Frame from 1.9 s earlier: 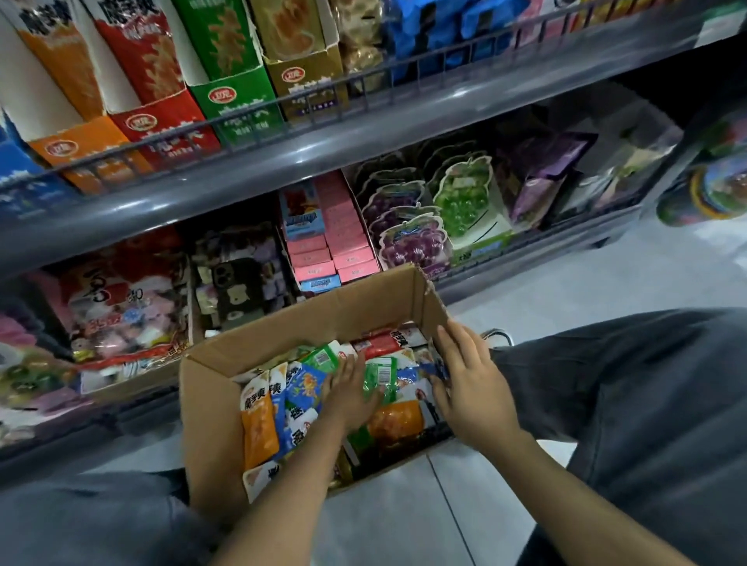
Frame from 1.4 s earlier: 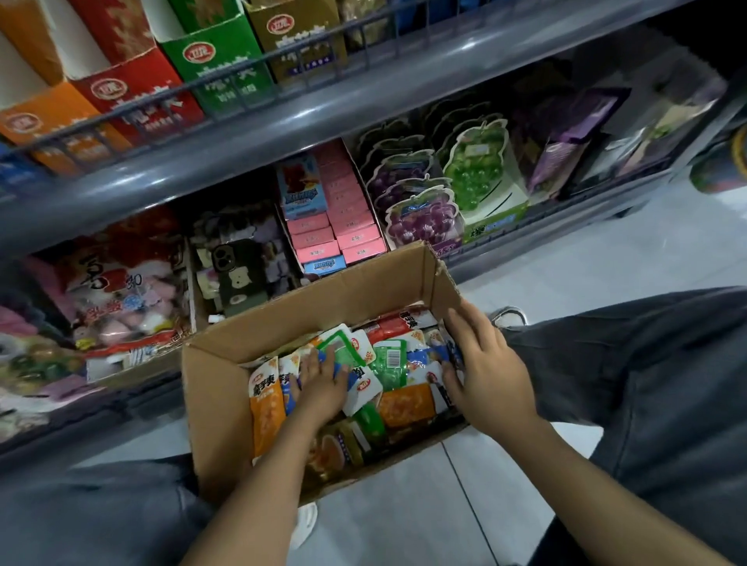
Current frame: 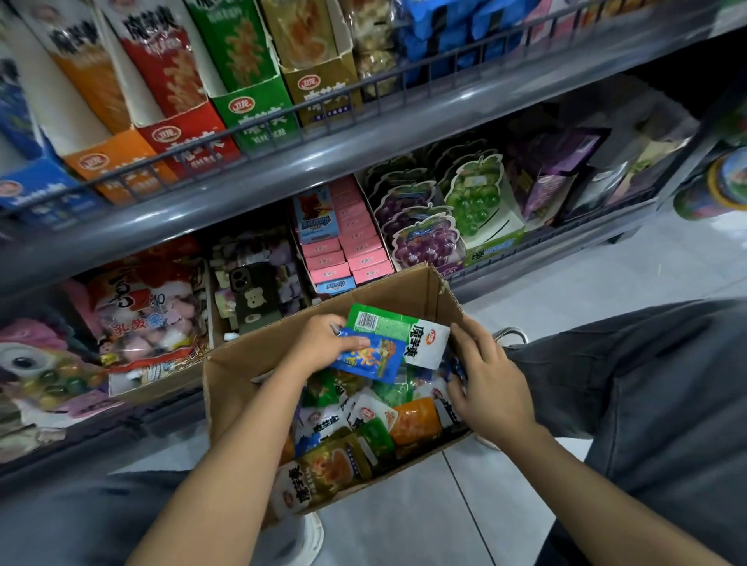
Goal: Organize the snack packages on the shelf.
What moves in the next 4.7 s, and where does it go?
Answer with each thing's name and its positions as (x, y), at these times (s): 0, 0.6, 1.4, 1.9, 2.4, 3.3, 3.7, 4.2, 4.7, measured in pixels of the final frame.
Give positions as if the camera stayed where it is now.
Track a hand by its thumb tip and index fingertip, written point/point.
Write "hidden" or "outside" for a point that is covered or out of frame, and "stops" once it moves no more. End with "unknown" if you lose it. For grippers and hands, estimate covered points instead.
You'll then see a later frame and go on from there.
green konjac snack packet: (399, 331) (344, 256) (295, 245) (287, 225) (256, 196) (220, 197) (207, 93) outside (225, 18)
blue konjac snack packet: (366, 354) (323, 314) (294, 310) (272, 302) (228, 280) (210, 264) (191, 192) (139, 120) (138, 110)
gold konjac snack packet: hidden (343, 383) (323, 387) (283, 393) (273, 363) (280, 331) (275, 259) (223, 224) (216, 214)
red konjac snack packet: hidden hidden hidden hidden (219, 378) (228, 348) hidden hidden hidden
left hand: (370, 345)/(361, 340) (328, 298)/(320, 300) (290, 299)/(277, 287) (270, 288)/(260, 277) (221, 267)/(226, 267) (233, 230)/(228, 224) (191, 147)/(185, 158) (146, 114)/(142, 129) (149, 108)/(144, 120)
right hand: (449, 375)/(453, 326) (364, 304)/(376, 286) (352, 231)/(348, 236) (340, 169)/(342, 203) (321, 158)/(315, 188) (267, 231)/(240, 183) (265, 109)/(274, 106) outside outside

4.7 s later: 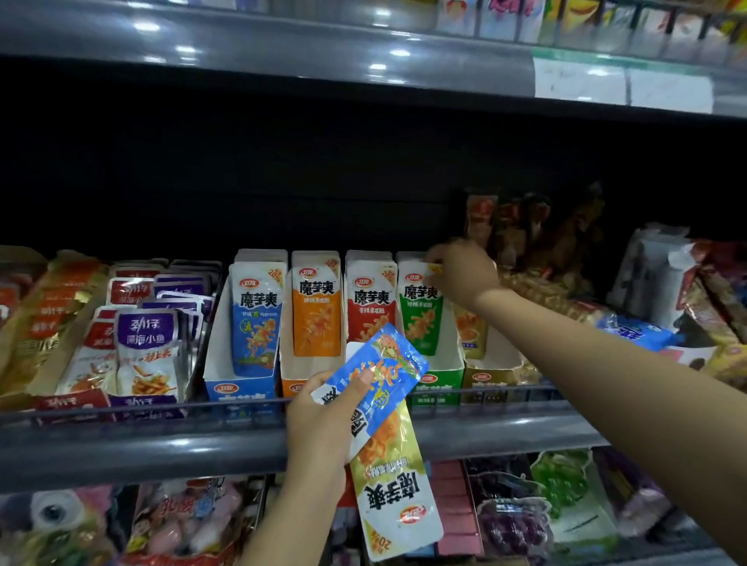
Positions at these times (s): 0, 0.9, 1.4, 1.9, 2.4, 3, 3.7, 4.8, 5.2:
blue konjac snack packet: (372, 380) (366, 373) (327, 352) (266, 340) (277, 276) (261, 319) (260, 307) stops
gold konjac snack packet: (392, 481) (414, 475) (322, 430) (235, 377) (221, 378) (206, 382) (268, 370) (516, 310) (487, 294)
red konjac snack packet: hidden (339, 425) (271, 416) (193, 301) (163, 329) (143, 344) (207, 341) (375, 339) (370, 280)
left hand: (373, 374)/(361, 376) (337, 367)/(345, 363) (290, 374)/(313, 346) (244, 362)/(210, 328) (214, 358)/(173, 337) (199, 362)/(147, 346) (262, 362)/(224, 341) (379, 343)/(371, 335) (377, 287)/(366, 277)
right hand: (426, 277)/(425, 258) (369, 386)/(365, 373) (340, 347)/(332, 331) (267, 341)/(274, 323) (297, 264)/(301, 260) (250, 285)/(251, 253) (277, 328)/(283, 362) (542, 305)/(546, 297) (508, 274)/(517, 255)

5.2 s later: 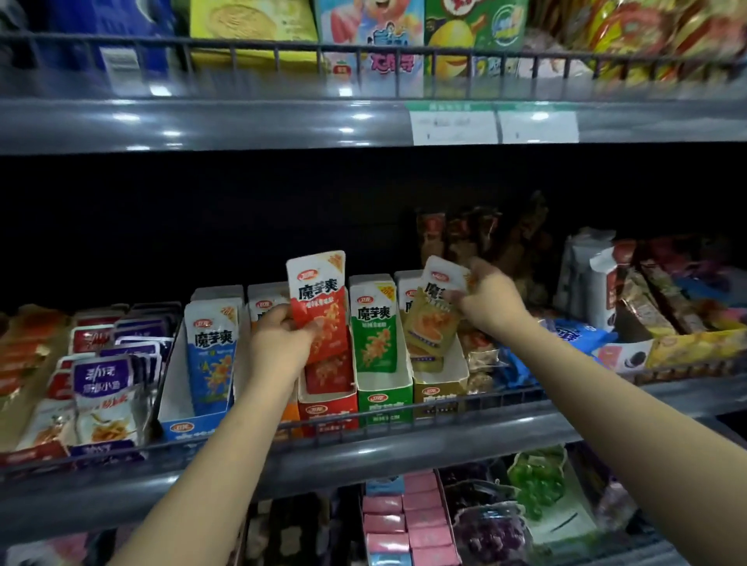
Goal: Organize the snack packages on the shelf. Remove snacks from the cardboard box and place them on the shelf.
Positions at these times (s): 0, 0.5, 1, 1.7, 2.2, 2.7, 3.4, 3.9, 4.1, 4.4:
gold konjac snack packet: (435, 309) (423, 324) (421, 324) (419, 315) stops
red konjac snack packet: (320, 308) (325, 345) (327, 344) (323, 334) stops
left hand: (324, 315)/(312, 306) (320, 326)/(295, 302) (323, 325)/(292, 289) outside outside outside outside outside outside outside
right hand: (446, 291)/(456, 271) (433, 299)/(435, 277) (429, 306)/(431, 274) outside outside outside outside outside outside outside

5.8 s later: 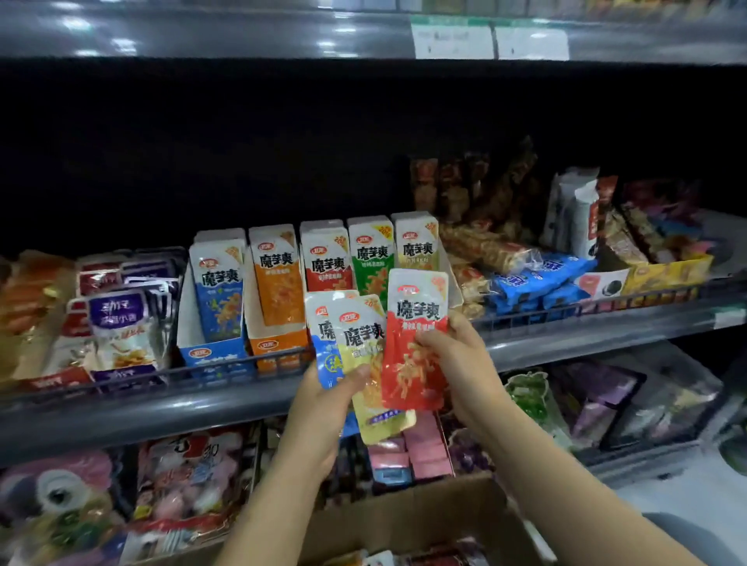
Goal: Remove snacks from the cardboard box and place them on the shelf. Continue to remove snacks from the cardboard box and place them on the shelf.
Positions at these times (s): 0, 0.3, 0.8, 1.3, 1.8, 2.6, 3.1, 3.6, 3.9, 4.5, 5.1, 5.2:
blue konjac snack packet: (328, 356) (254, 333) (252, 337) (268, 336) (327, 345) (335, 344) (298, 333) (224, 273) (219, 291) stops
red konjac snack packet: (414, 340) (363, 231) (331, 278) (328, 269) stops
gold konjac snack packet: (370, 368) (306, 344) (310, 347) (332, 343) (442, 233) (420, 265) (421, 255) stops
left hand: (369, 368)/(371, 349) (299, 339)/(296, 323) (298, 340)/(294, 327) (318, 342)/(309, 327) (340, 334)/(346, 325) (349, 334)/(352, 322) (303, 329)/(302, 319) (244, 353)/(221, 332) (258, 371)/(227, 342) (342, 467)/(343, 430) outside/(463, 562) outside
right hand: (417, 332)/(417, 319) (363, 230)/(379, 203) (339, 262)/(346, 235) (322, 296)/(330, 299) (456, 214)/(463, 207) (419, 238)/(417, 221) (299, 294)/(296, 273) (226, 237)/(237, 209) (226, 263)/(220, 234) (395, 426)/(384, 395) outside/(534, 550) outside/(534, 555)

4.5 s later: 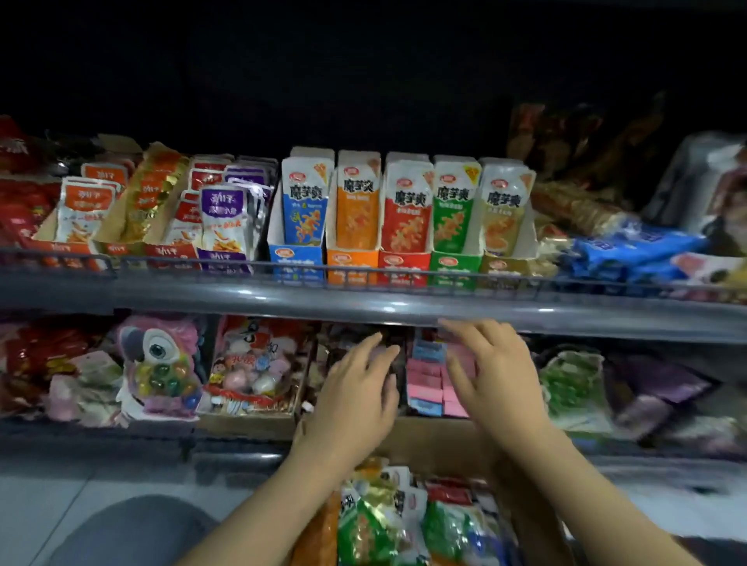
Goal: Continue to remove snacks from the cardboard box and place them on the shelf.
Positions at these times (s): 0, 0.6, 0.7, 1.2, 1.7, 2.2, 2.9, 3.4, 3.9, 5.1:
pair of blue konjac snack packets: hidden hidden (498, 551) (498, 551) (507, 552) (508, 512) (512, 480) (477, 426) (518, 424) (450, 502)
orange konjac snack packet: hidden outside outside outside outside (472, 511) (442, 499) (415, 491) (389, 452) (362, 455)
green konjac snack packet: hidden (473, 536) (473, 536) (464, 535) (471, 534) (460, 476) (462, 556) (448, 539) (427, 470) (380, 505)
left hand: (393, 373)/(398, 345) (478, 517)/(478, 493) (472, 523)/(467, 496) outside/(461, 502) outside/(470, 534) (472, 494)/(468, 488) (450, 469)/(447, 447) (430, 455)/(430, 443) (387, 414)/(393, 415) (400, 440)/(393, 416)
right hand: (449, 349)/(443, 322) (538, 552)/(551, 501) (534, 560)/(549, 506) (531, 555)/(551, 511) (535, 560)/(551, 512) (537, 558)/(551, 511) (501, 459)/(485, 460) (478, 439)/(464, 432) (527, 438)/(527, 429) (455, 514)/(431, 478)

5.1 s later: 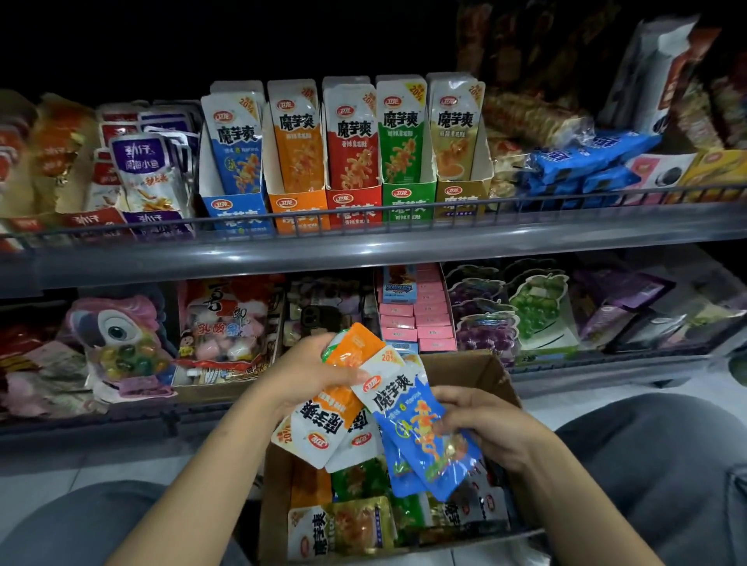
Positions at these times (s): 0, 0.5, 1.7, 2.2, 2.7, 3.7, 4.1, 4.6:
pair of blue konjac snack packets: (416, 422) (435, 372) (244, 91) (215, 134) (141, 63) stops
orange konjac snack packet: (328, 394) (371, 377) (252, 241) (223, 243) (241, 229) (259, 129) (301, 106) (295, 137)
green konjac snack packet: (354, 438) (340, 336) (249, 272) (214, 273) (233, 260) (257, 194) (244, 199) (245, 200)
left hand: (370, 376)/(362, 356) (386, 346)/(377, 335) (253, 207)/(242, 208) (222, 207)/(211, 218) (234, 194)/(232, 201) (218, 186)/(219, 186) (203, 192)/(204, 190) (205, 193)/(207, 190)
right hand: (427, 434)/(404, 407) (431, 347)/(428, 331) (263, 91)/(291, 36) (236, 123)/(236, 91) (224, 174)/(227, 166) (291, 101)/(301, 95) (288, 44)/(301, 26) (284, 99)/(282, 69)

